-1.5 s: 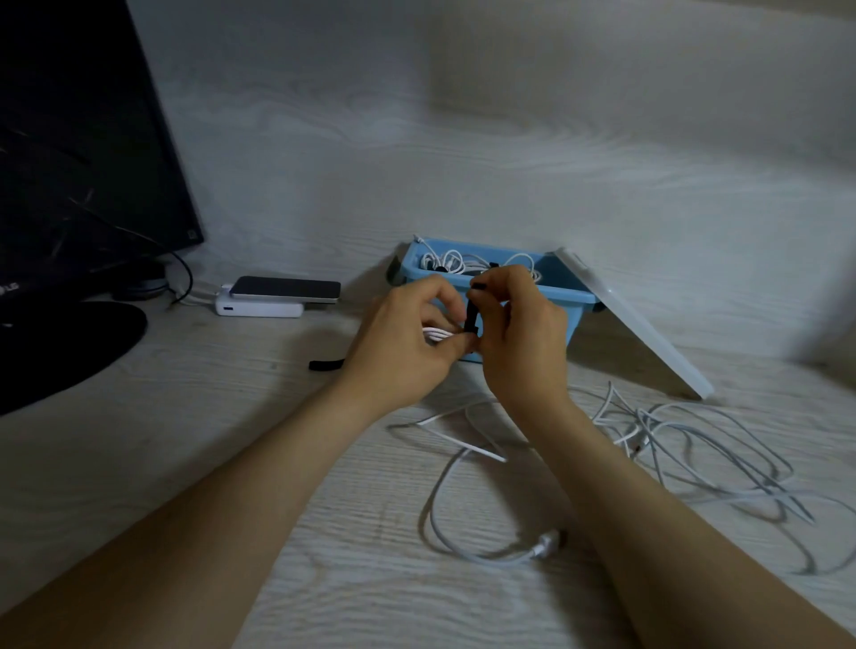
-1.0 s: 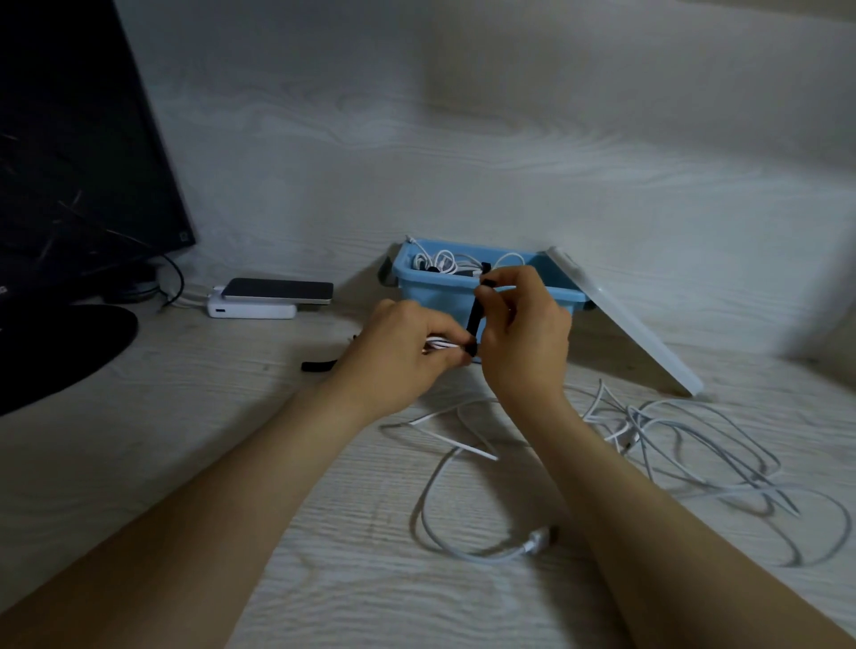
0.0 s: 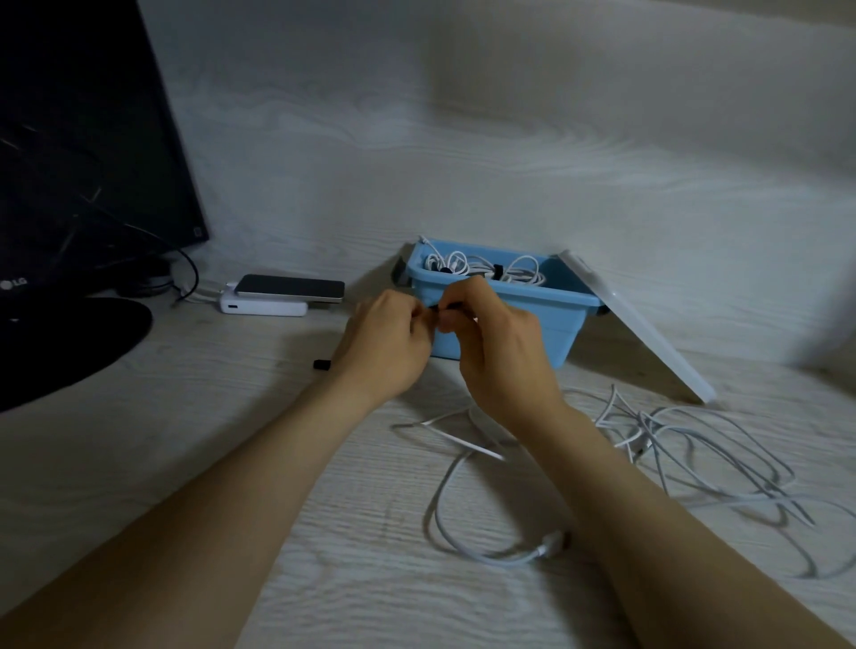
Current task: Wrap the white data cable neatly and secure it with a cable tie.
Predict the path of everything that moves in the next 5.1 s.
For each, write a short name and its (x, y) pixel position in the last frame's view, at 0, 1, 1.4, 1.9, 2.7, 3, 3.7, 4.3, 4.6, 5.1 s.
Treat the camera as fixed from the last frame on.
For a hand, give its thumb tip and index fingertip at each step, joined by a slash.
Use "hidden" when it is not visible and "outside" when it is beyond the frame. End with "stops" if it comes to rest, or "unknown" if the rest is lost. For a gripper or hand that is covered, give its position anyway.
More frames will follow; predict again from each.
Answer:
coiled white cable with black tie: (433, 313) (465, 302) (465, 299) (460, 294) (503, 252) (470, 254) (500, 272) stops
white data cable: (461, 435) (461, 435) (461, 435) (461, 435) (461, 435) (461, 435) (481, 439) (454, 362) (475, 311) (478, 335)
black velcro cable tie: (322, 364) (322, 364) (322, 364) (322, 364) (322, 364) (319, 332) (352, 350) stops
left hand: (424, 315)/(418, 345) (447, 302)/(454, 328) (449, 303)/(450, 331) (431, 287)/(455, 323) (400, 358)/(400, 347) (390, 362)/(381, 355) (485, 422)/(478, 412) (390, 333)/(407, 329) (426, 305)/(423, 321) (516, 387)/(520, 365)
right hand: (457, 308)/(451, 309) (469, 315)/(466, 325) (460, 309)/(455, 311) (455, 297)/(451, 307) (529, 268)/(518, 248) (497, 262)/(489, 255) (499, 316)/(486, 298) (492, 401)/(511, 391) (511, 382)/(519, 394) (501, 319)/(494, 327)

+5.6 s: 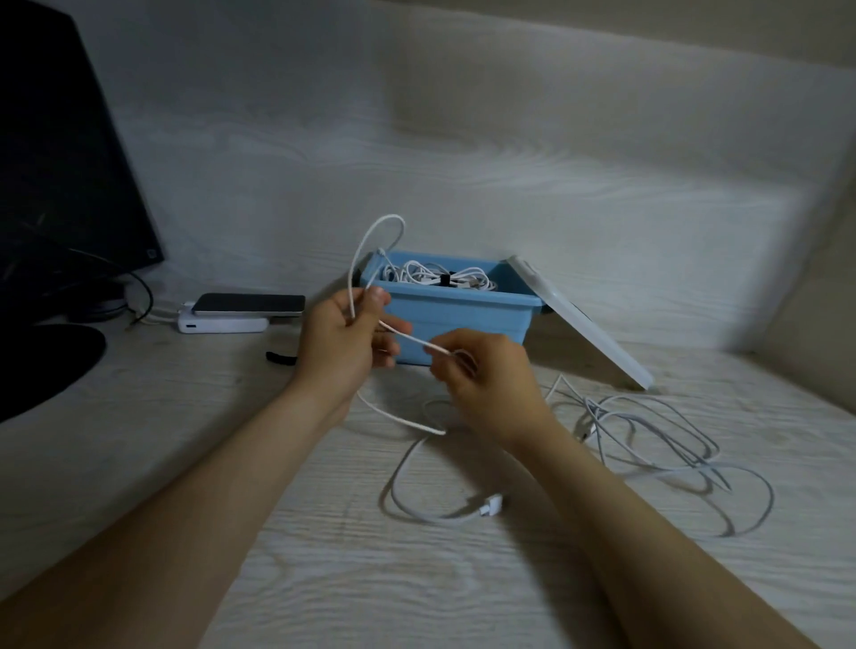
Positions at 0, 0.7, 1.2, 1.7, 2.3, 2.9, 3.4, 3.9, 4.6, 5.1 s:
white data cable: (377, 318) (416, 349) (454, 377) (430, 341) (431, 387) (430, 357) (427, 345) (403, 346) (433, 372) (431, 381)
left hand: (375, 291)/(388, 303) (363, 304)/(377, 313) (424, 324)/(432, 375) (422, 351)/(425, 345) (431, 381)/(458, 344) (433, 325)/(441, 320) (425, 297)/(424, 322) (399, 280)/(423, 313) (413, 349)/(442, 336) (441, 352)/(469, 354)
right hand: (441, 355)/(429, 350) (548, 302)/(528, 310) (511, 305)/(492, 308) (458, 334)/(455, 332) (440, 351)/(453, 344) (470, 332)/(438, 319) (444, 336)/(432, 331) (397, 364)/(402, 335) (440, 357)/(438, 362) (440, 326)/(448, 327)

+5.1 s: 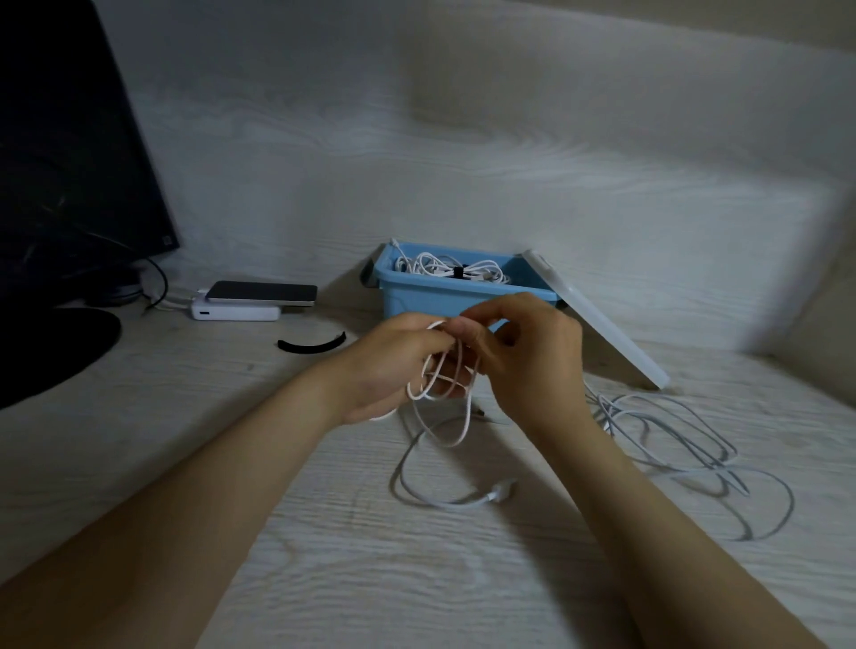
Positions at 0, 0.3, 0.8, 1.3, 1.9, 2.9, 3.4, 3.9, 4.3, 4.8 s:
white data cable: (443, 373) (436, 348) (396, 316) (364, 279) (414, 345) (378, 332) (396, 335) (388, 328) (409, 314) (426, 348)
left hand: (453, 345)/(482, 347) (450, 309)/(479, 315) (381, 270)/(388, 280) (379, 282)/(359, 257) (412, 365)/(426, 335) (342, 260)/(378, 288) (378, 266)/(397, 278) (389, 268)/(383, 285) (422, 347)/(427, 308) (423, 365)/(466, 341)
right hand: (454, 318)/(461, 319) (465, 306)/(441, 295) (429, 334)/(418, 342) (409, 394)/(385, 368) (488, 290)/(471, 280) (449, 351)/(437, 374) (420, 394)/(401, 360) (465, 304)/(440, 343) (469, 306)/(456, 313) (473, 303)/(478, 313)

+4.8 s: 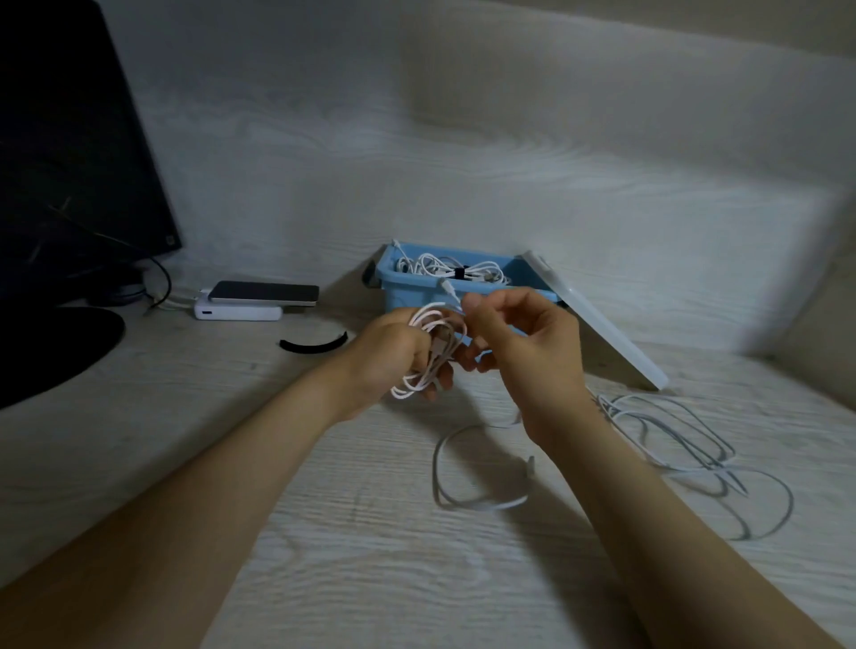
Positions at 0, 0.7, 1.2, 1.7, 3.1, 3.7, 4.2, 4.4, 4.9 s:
white data cable: (428, 348) (417, 318) (402, 326) (403, 338) (419, 315) (373, 310) (339, 339) (352, 340) (408, 333)
black velcro cable tie: (313, 348) (313, 348) (313, 348) (313, 348) (313, 348) (313, 348) (358, 352) (374, 354) (410, 357)
left hand: (425, 365)/(468, 341) (439, 284)/(460, 291) (392, 271)/(415, 290) (410, 296)/(409, 301) (478, 323)/(449, 303) (396, 304)/(403, 278) (323, 351)/(329, 341) (338, 352)/(351, 348) (432, 336)/(434, 336)
right hand: (475, 303)/(480, 314) (481, 309)/(473, 301) (438, 353)/(447, 336) (409, 398)/(416, 359) (433, 343)/(427, 372) (443, 367)/(426, 350) (394, 385)/(374, 362) (397, 362)/(384, 360) (441, 326)/(427, 342)

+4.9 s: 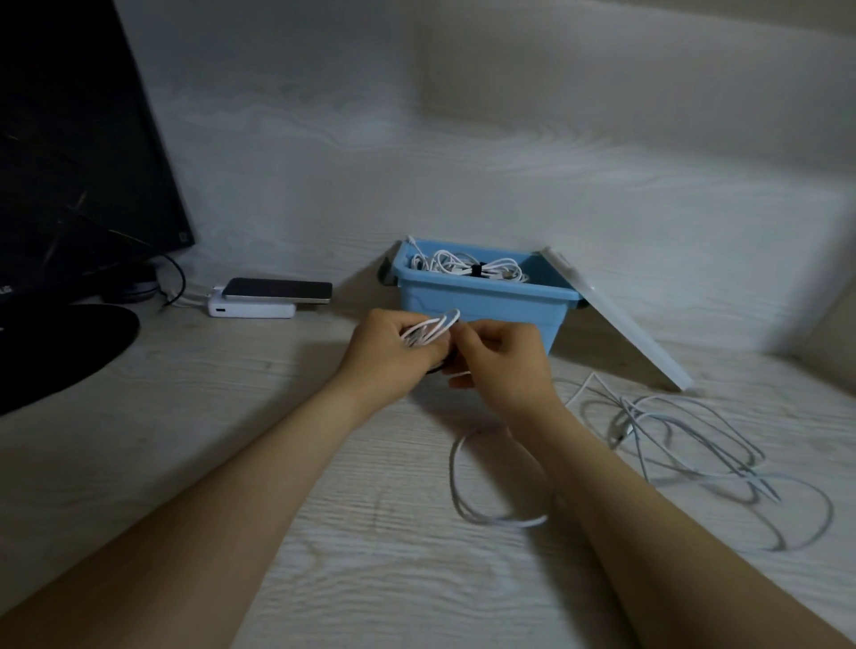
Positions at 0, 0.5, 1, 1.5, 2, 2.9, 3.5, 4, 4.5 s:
white data cable: (425, 332) (419, 325) (420, 316) (376, 322) (449, 332) (439, 339) (420, 309) (420, 297) (447, 304)
black velcro cable tie: (443, 363) (446, 365) (461, 333) (490, 333) (481, 319) (492, 298) (500, 283) (410, 320) (421, 319)
black velcro cable tie: hidden hidden (473, 400) (423, 359) (452, 381) stops
left hand: (451, 336)/(452, 336) (443, 323)/(446, 334) (438, 326)/(436, 341) (380, 324)/(368, 339) (440, 337)/(437, 317) (460, 358)/(441, 342) (440, 317)/(415, 351) (439, 355)/(456, 327) (464, 365)/(464, 357)
right hand: (460, 325)/(445, 342) (455, 327)/(442, 337) (466, 320)/(463, 336) (489, 298)/(484, 289) (491, 301)/(481, 300) (445, 313)/(442, 325) (494, 321)/(489, 291) (429, 328)/(434, 323) (433, 324)/(427, 301)

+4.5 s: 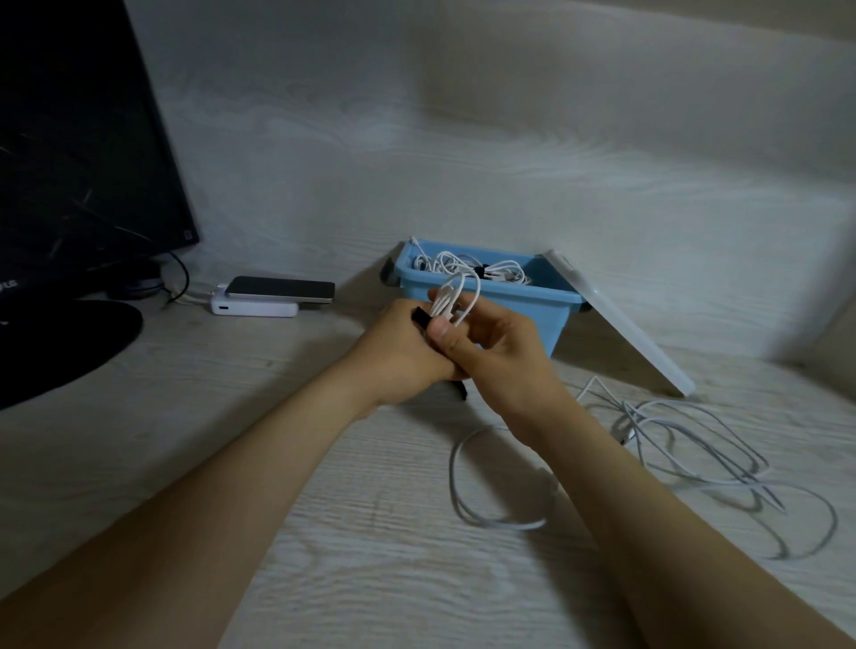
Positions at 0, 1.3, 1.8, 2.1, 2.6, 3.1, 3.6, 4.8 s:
white data cable: (449, 305) (459, 309) (469, 315) (457, 339) (441, 339) (447, 340) (454, 346) (425, 317)
black velcro cable tie: (423, 318) (445, 317) (450, 318) (460, 325) (464, 327) (476, 311) (476, 324) (441, 314)
left hand: (465, 366)/(465, 358) (435, 288)/(456, 312) (448, 292)/(459, 312) (464, 326)/(467, 340) (471, 338)/(470, 346) (475, 336)/(477, 331) (465, 351)/(471, 350) (423, 307)/(424, 332)
right hand: (435, 325)/(429, 301) (463, 327)/(452, 319) (481, 316)/(462, 309) (476, 316)/(469, 313) (470, 328)/(468, 317) (481, 312)/(478, 314) (481, 312)/(479, 313) (461, 342)/(453, 341)

